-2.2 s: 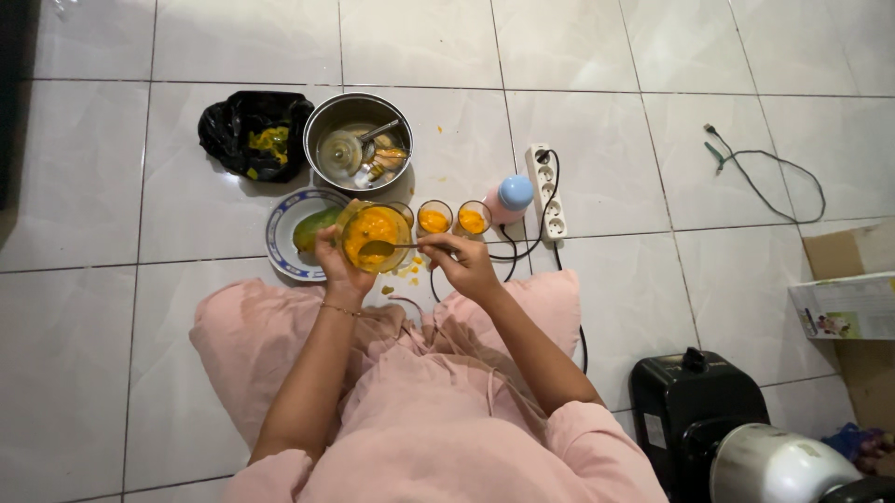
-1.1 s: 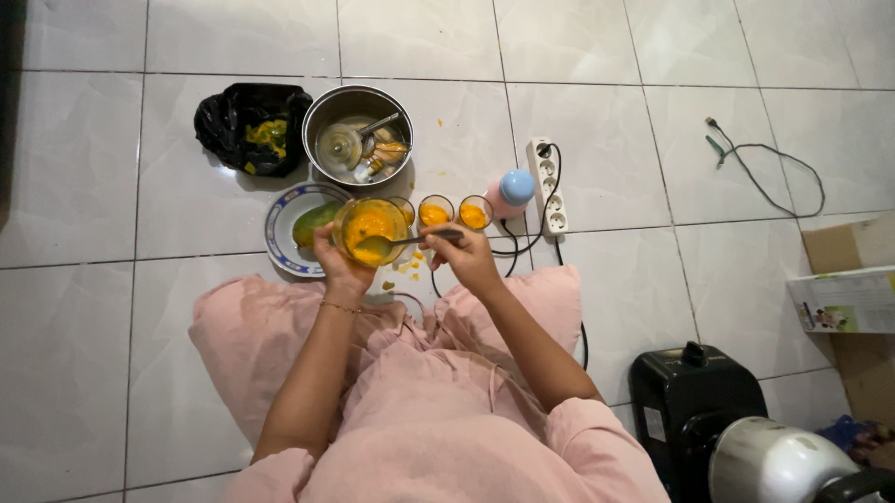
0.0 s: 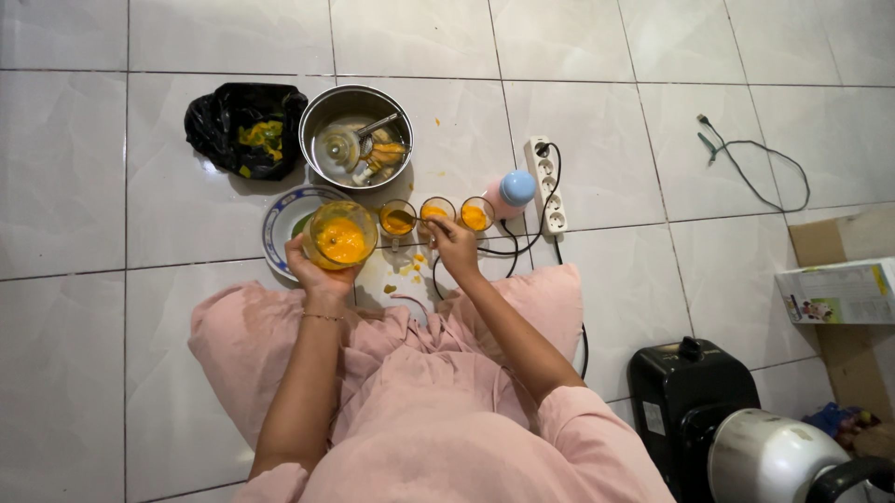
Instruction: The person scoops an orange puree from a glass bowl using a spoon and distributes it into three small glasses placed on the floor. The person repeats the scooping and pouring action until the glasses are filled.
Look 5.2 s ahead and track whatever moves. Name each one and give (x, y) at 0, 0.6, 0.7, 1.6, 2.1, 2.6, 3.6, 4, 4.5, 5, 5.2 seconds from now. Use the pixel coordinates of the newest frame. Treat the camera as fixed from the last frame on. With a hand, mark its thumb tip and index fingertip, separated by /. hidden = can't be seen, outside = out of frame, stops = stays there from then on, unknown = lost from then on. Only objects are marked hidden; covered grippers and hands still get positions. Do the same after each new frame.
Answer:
glass bowl of orange puree: (340, 236) (344, 235) (347, 235) (378, 240) (380, 239) (382, 239) (367, 241) stops
metal spoon: (418, 219) (419, 218) (419, 217) (410, 229) (411, 235) (418, 242) (460, 214) stops
left hand: (299, 235)/(324, 213) (302, 231)/(326, 209) (304, 231)/(329, 209) (335, 221)/(364, 198) (337, 221)/(366, 198) (339, 223)/(366, 201) (325, 229)/(352, 209) stops
right hand: (429, 225)/(427, 218) (431, 225)/(429, 216) (436, 220)/(433, 214) (434, 233)/(427, 225) (433, 239)/(426, 231) (439, 239)/(431, 234) (475, 215)/(471, 209) (463, 220)/(460, 216) stops

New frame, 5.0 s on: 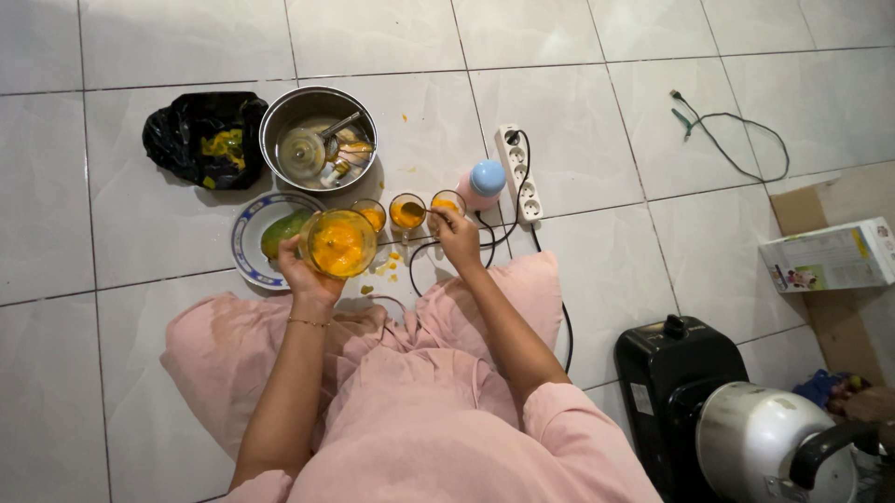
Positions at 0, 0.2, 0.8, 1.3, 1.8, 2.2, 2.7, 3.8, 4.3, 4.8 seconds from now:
glass bowl of orange puree: (338, 243) (338, 243) (339, 241) (344, 241) (342, 243) (341, 242) (338, 238) (366, 230) stops
metal spoon: (429, 211) (429, 211) (436, 197) (372, 241) (368, 243) (369, 244) (381, 241) (461, 204) stops
left hand: (294, 235)/(320, 214) (294, 235)/(320, 213) (293, 232)/(321, 211) (296, 228)/(324, 203) (295, 229)/(324, 204) (293, 229)/(320, 204) (292, 230)/(318, 211) (324, 218)/(352, 204) stops
right hand: (435, 217)/(432, 208) (432, 219)/(429, 208) (457, 199)/(452, 192) (400, 246)/(388, 236) (388, 248)/(381, 239) (392, 245)/(384, 238) (409, 230)/(398, 228) (469, 202)/(466, 199) (460, 204)/(460, 199) (461, 208)/(459, 200)

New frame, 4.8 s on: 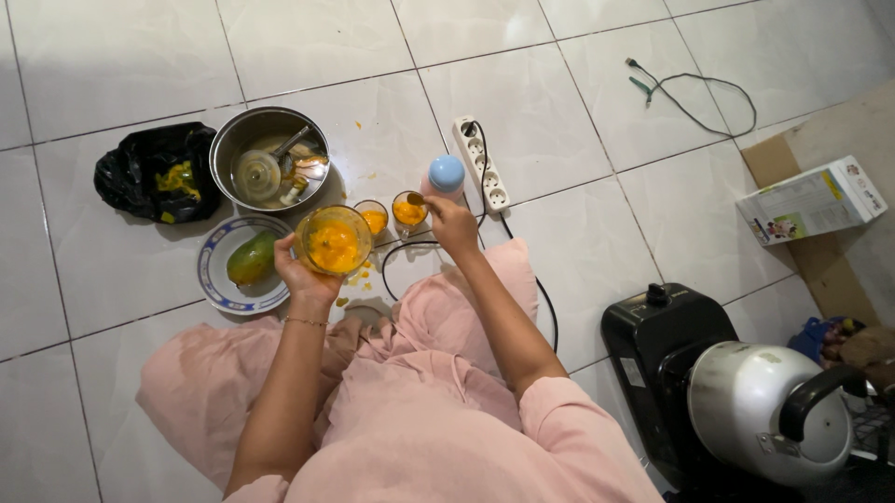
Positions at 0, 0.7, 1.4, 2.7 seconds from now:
glass bowl of orange puree: (334, 240) (334, 248) (323, 250) (293, 251)
metal spoon: (431, 203) (408, 200) (348, 252) (366, 211)
left hand: (289, 234)/(317, 216) (286, 239)/(313, 211) (275, 243)/(298, 213) (247, 253)/(269, 227)
right hand: (430, 205)/(427, 198) (441, 194)/(433, 190) (364, 253)/(344, 247) (396, 202)/(387, 200)

